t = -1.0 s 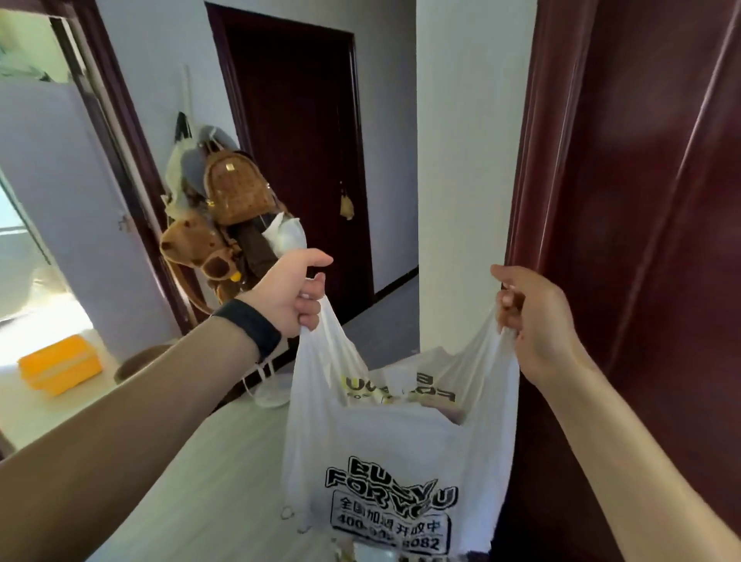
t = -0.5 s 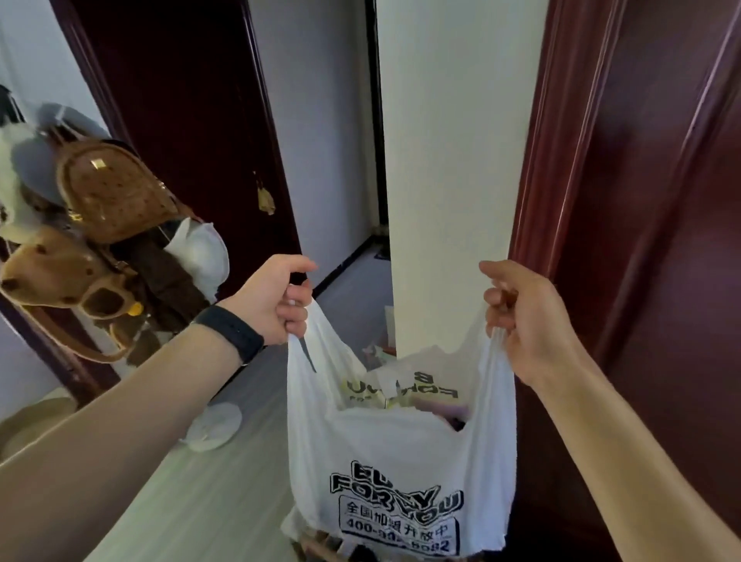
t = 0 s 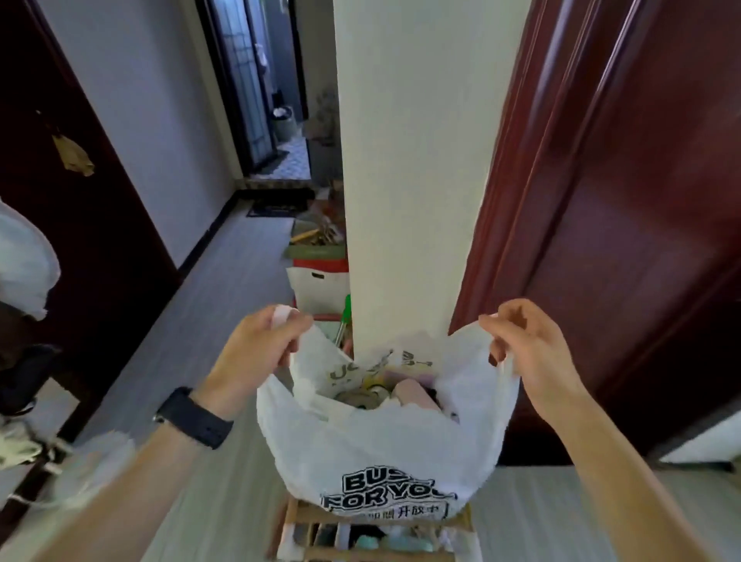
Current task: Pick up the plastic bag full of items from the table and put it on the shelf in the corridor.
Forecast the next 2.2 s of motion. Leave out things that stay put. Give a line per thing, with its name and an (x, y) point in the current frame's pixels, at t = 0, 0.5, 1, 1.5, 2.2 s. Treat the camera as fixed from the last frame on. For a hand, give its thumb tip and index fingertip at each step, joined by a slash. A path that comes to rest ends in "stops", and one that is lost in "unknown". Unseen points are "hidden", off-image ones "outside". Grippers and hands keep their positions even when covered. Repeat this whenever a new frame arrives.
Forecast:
white plastic bag full of items: (388, 435) (388, 429) (386, 418) (394, 404) hidden
left hand: (310, 315)/(298, 328) (325, 424)/(330, 383) (370, 403)/(363, 395) (375, 285)/(374, 268) (458, 66)/outside
right hand: (479, 320)/(499, 328) (428, 453)/(460, 418) (406, 433)/(401, 390) (457, 331)/(447, 292) (504, 111)/(552, 27)

